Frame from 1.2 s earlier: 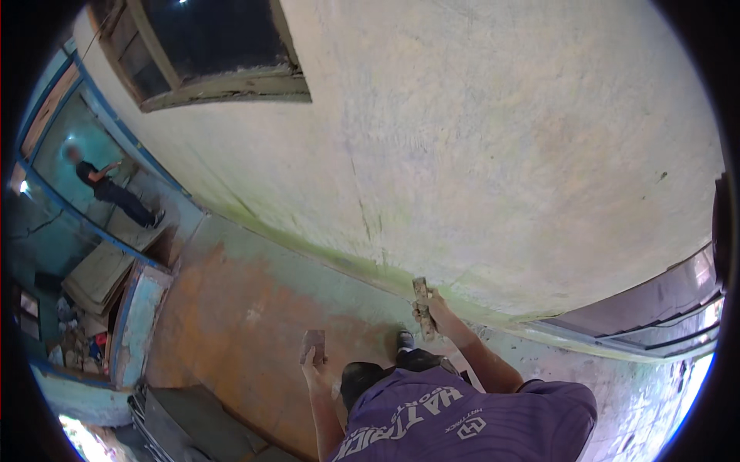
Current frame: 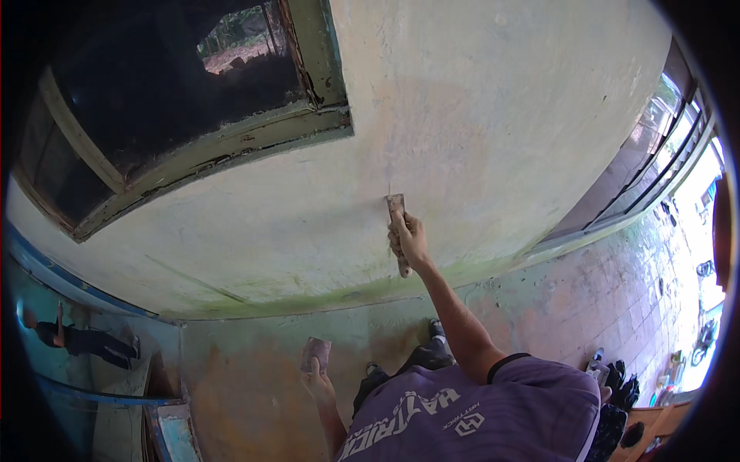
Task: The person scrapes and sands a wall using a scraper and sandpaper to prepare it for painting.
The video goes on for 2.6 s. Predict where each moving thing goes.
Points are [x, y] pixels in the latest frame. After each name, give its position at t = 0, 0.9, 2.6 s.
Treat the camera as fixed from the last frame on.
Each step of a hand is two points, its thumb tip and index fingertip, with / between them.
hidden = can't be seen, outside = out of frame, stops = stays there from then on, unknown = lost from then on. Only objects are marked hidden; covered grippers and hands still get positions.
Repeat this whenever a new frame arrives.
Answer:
metal paint scraper: [399, 232] [417, 218] [475, 301]
piece of sandpaper: [316, 353] [328, 340] [490, 154]
left hand: [315, 363]/[309, 354] [324, 350]/[321, 340] [472, 164]/[493, 148]
right hand: [396, 206]/[395, 226] [414, 189]/[415, 212] [475, 295]/[465, 289]

